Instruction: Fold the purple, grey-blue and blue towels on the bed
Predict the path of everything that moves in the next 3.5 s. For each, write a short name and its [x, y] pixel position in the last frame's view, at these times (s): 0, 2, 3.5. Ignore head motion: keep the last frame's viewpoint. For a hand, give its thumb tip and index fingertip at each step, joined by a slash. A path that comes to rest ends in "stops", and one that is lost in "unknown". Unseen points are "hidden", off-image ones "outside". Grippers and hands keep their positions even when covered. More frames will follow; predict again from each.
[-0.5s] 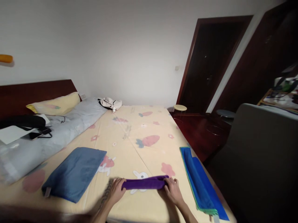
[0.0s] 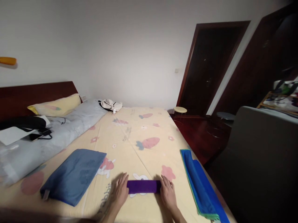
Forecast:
purple towel: [144, 186] [166, 173] [187, 177]
left hand: [124, 189]/[129, 176] [149, 218]/[146, 191] [147, 209]/[146, 196]
right hand: [162, 187]/[157, 177] [176, 151]/[169, 147] [195, 192]/[213, 193]

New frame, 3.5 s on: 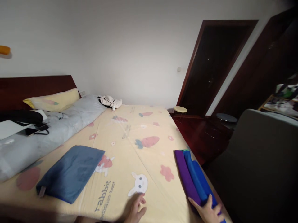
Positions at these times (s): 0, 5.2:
grey-blue towel: [72, 172] [84, 161]
left hand: [145, 208]/[145, 195] [103, 152]/[103, 149]
right hand: [193, 193]/[211, 194] [190, 198]/[185, 195]

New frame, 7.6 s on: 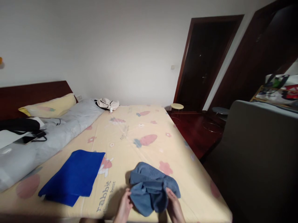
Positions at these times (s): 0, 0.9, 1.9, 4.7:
grey-blue towel: [151, 188] [153, 190] [151, 186] [154, 180]
left hand: [131, 192]/[131, 190] [98, 188]/[98, 187] [111, 176]/[113, 173] [111, 193]/[114, 188]
right hand: [166, 190]/[164, 189] [217, 198]/[218, 198] [190, 170]/[190, 170] [194, 192]/[193, 189]

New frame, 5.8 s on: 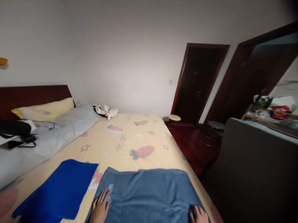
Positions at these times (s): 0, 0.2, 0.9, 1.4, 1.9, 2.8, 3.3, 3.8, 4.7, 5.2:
grey-blue towel: [147, 198] [148, 197] [153, 192] [149, 192] [146, 192] stops
left hand: [108, 201]/[111, 191] [108, 200]/[110, 191] [112, 175]/[114, 168] [106, 173]/[108, 170] [107, 172]/[109, 168] [110, 176]/[108, 171] [132, 176]/[132, 169] [143, 184]/[145, 174] [142, 204]/[146, 197] [130, 198]/[133, 187]

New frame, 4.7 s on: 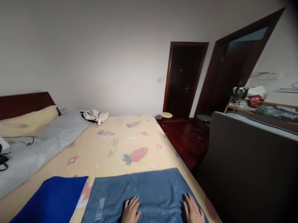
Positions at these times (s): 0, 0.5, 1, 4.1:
left hand: [138, 212]/[142, 203] [124, 208]/[128, 195] [122, 206]/[126, 198] [129, 152]/[130, 156]
right hand: [182, 205]/[183, 195] [163, 206]/[156, 194] [162, 203]/[158, 194] [170, 214]/[164, 219]

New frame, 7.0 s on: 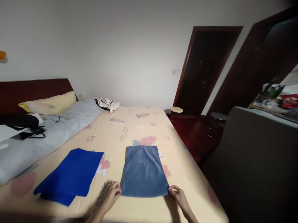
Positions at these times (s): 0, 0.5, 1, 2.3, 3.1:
grey-blue towel: [143, 171] [144, 180] stops
left hand: [120, 192]/[121, 193] [114, 212]/[119, 210] [132, 207]/[136, 191] [131, 184]/[133, 181] [121, 215]/[131, 197]
right hand: [169, 186]/[169, 190] [172, 206]/[174, 211] [162, 208]/[159, 204] [153, 188]/[149, 183] [166, 214]/[163, 200]

